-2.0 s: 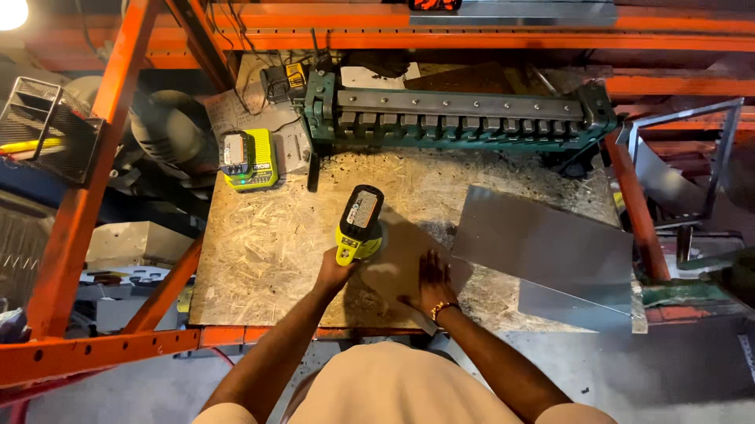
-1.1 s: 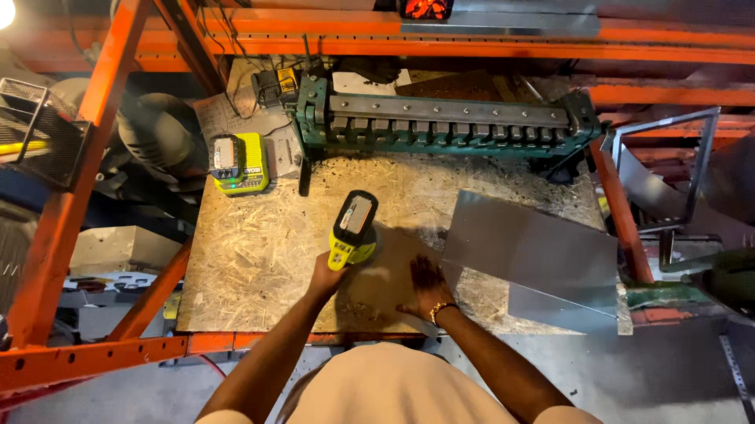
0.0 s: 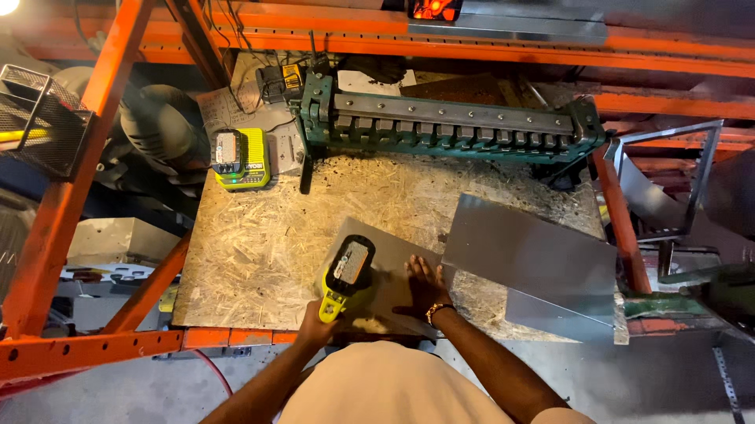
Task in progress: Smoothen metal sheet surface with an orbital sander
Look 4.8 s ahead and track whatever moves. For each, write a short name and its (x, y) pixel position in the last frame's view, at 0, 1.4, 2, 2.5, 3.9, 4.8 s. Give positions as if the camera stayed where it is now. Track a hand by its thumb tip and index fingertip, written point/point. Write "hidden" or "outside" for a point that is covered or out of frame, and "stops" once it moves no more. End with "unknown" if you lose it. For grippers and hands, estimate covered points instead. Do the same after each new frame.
yellow-green cordless orbital sander: (347, 274) (358, 262) (370, 274) (384, 236) (394, 291) (362, 241)
small metal sheet marked 20: (385, 276) (382, 275) (381, 277) (380, 278) (381, 275) (363, 276)
left hand: (347, 320)/(343, 316) (355, 305)/(354, 299) (362, 314)/(363, 304) (382, 272)/(381, 269) (390, 329)/(385, 325) (367, 277)/(362, 275)
right hand: (393, 312)/(407, 263) (392, 311)/(405, 262) (393, 309)/(404, 261) (392, 318)/(405, 270) (414, 332)/(424, 281) (402, 328)/(405, 317)

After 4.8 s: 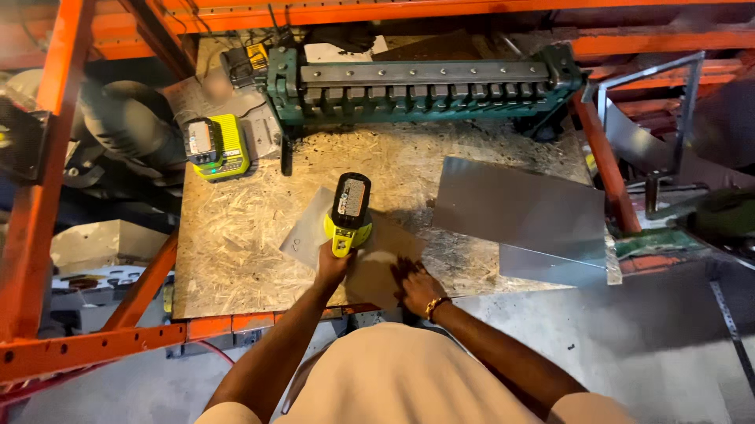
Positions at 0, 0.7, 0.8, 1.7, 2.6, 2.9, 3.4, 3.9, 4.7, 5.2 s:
yellow-green cordless orbital sander: (348, 214) (369, 246) (366, 244) (342, 245) (319, 259) (321, 287) (323, 227) (307, 231) (330, 246) (342, 236)
small metal sheet marked 20: (354, 250) (338, 234) (337, 233) (367, 236) (360, 235) (361, 232) (363, 228) (365, 231) stops
left hand: (358, 250)/(353, 248) (369, 288)/(366, 283) (368, 285)/(365, 280) (349, 282)/(344, 277) (312, 294)/(316, 292) (323, 311)/(323, 310) (332, 266)/(326, 261) (321, 271)/(316, 268) (340, 283)/(337, 280) (345, 279)/(341, 277)
right hand: (399, 295)/(401, 284) (422, 239)/(406, 240) (413, 217)/(397, 213) (364, 225)/(351, 208) (368, 246)/(361, 197) (367, 245)/(365, 195) (372, 223)/(374, 191) (385, 229)/(388, 197) (382, 233)/(393, 201) (388, 235)/(391, 203)

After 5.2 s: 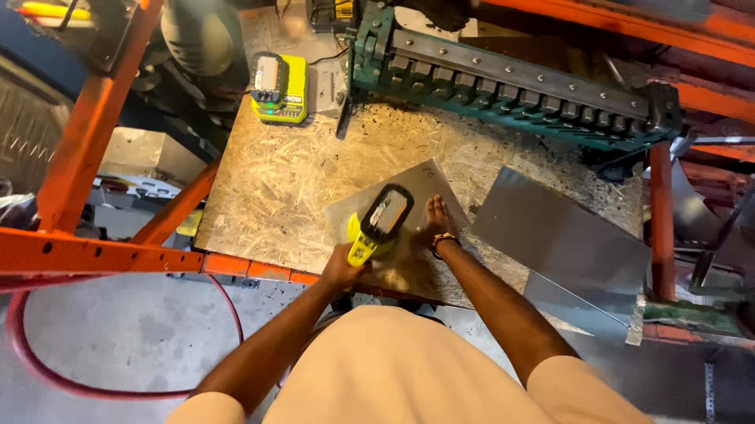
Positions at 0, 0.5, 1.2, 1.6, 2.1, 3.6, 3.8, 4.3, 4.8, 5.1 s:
yellow-green cordless orbital sander: (380, 223) (377, 266) (373, 220) (344, 229) (391, 245) (417, 182) (393, 190) (425, 217) (391, 181) (344, 199)
left hand: (371, 266)/(367, 262) (361, 309)/(362, 299) (366, 268)/(366, 257) (351, 276)/(348, 269) (386, 289)/(381, 280) (415, 209)/(415, 216) (385, 212)/(390, 224) (412, 239)/(414, 237) (387, 202)/(389, 215) (336, 222)/(345, 236)
right hand: (418, 231)/(431, 201) (420, 228)/(428, 205) (438, 245)/(437, 213) (425, 252)/(436, 222) (416, 245)/(426, 228) (422, 268)/(447, 226) (428, 262)/(448, 224) (425, 267)/(446, 225) (430, 263)/(447, 240) (417, 268)/(446, 229)

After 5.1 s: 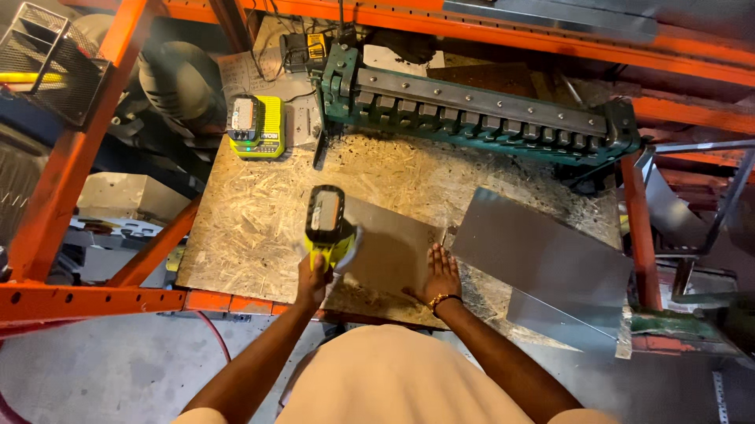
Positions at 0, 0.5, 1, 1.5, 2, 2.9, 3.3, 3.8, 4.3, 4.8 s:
yellow-green cordless orbital sander: (327, 227) (387, 266) (366, 218) (355, 258) (321, 269) (284, 255) (311, 249) (324, 266) (318, 267) (297, 259)
small metal sheet marked 20: (375, 247) (374, 245) (373, 246) (375, 244) (349, 244) (277, 250) (285, 246) stops
long rectangular metal sheet: (541, 259) (541, 259) (541, 259) (541, 259) (541, 259) (541, 259) (541, 259) (513, 246) (416, 232) (450, 225)
left hand: (319, 251)/(330, 264) (372, 289)/(374, 285) (361, 244)/(366, 243) (347, 285)/(344, 269) (306, 302)/(310, 304) (269, 296)/(273, 306) (303, 293)/(304, 300) (319, 310)/(316, 323) (313, 310)/(311, 316) (294, 303)/(290, 311)
right hand: (404, 291)/(430, 251) (409, 299)/(429, 249) (414, 298)/(428, 251) (404, 298)/(430, 250) (391, 293)/(385, 276) (351, 286)/(334, 265) (384, 238)/(379, 232) (464, 248)/(478, 224) (437, 262)/(429, 235) (437, 263)/(446, 244)

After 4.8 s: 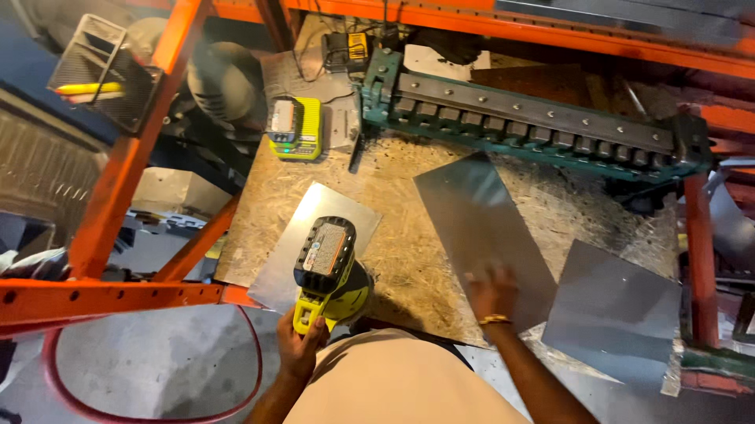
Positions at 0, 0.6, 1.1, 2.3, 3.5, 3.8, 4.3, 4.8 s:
yellow-green cordless orbital sander: (327, 272) (258, 297) (302, 284) (455, 297) (476, 290) (478, 239) (447, 205) (469, 274)
small metal sheet marked 20: (314, 251) (281, 229) stops
long rectangular metal sheet: (485, 245) (474, 250) (482, 248) (456, 251) (462, 255) (460, 256) (470, 260) (472, 257)
left hand: (322, 316)/(318, 323) (256, 349)/(258, 350) (292, 333)/(294, 340) (451, 328)/(454, 311) (472, 330)/(467, 323) (479, 277)/(472, 270) (448, 243)/(444, 238) (456, 307)/(454, 299)
right hand: (467, 279)/(478, 260) (307, 264)/(295, 244) (480, 260)/(491, 235) (482, 327)/(476, 302) (491, 344)/(486, 309) (487, 338)/(483, 304) (471, 327)/(488, 285) (470, 326)/(495, 283)

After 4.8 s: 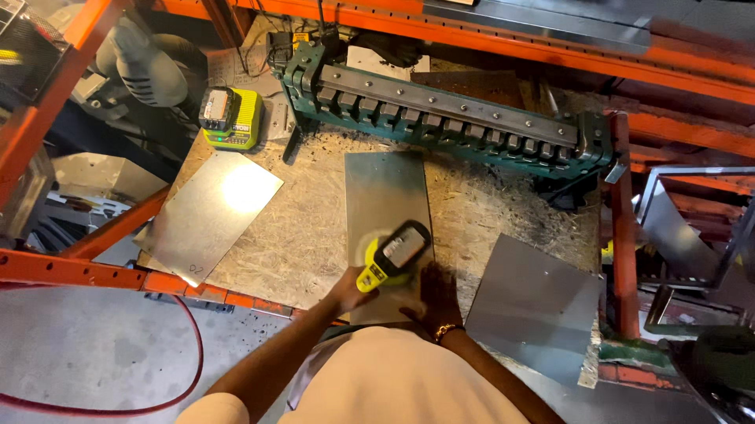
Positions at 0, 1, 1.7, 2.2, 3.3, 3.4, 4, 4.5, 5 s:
yellow-green cordless orbital sander: (393, 257) (378, 209) (383, 250) (380, 259) (351, 255) (374, 258) (374, 199) (307, 208) (366, 250)
long rectangular metal sheet: (390, 237) (391, 235) (381, 254) (383, 246) stops
left hand: (378, 288)/(378, 281) (375, 250)/(374, 242) (374, 288)/(376, 279) (365, 292)/(368, 284) (332, 290)/(333, 282) (351, 281)/(355, 274) (362, 229)/(361, 225) (301, 246)/(298, 243) (341, 280)/(349, 266)
right hand: (399, 311)/(424, 269) (399, 306)/(425, 265) (448, 280)/(439, 246) (406, 301)/(435, 272) (398, 280)/(434, 269) (399, 279)/(434, 267) (408, 283)/(434, 267) stops

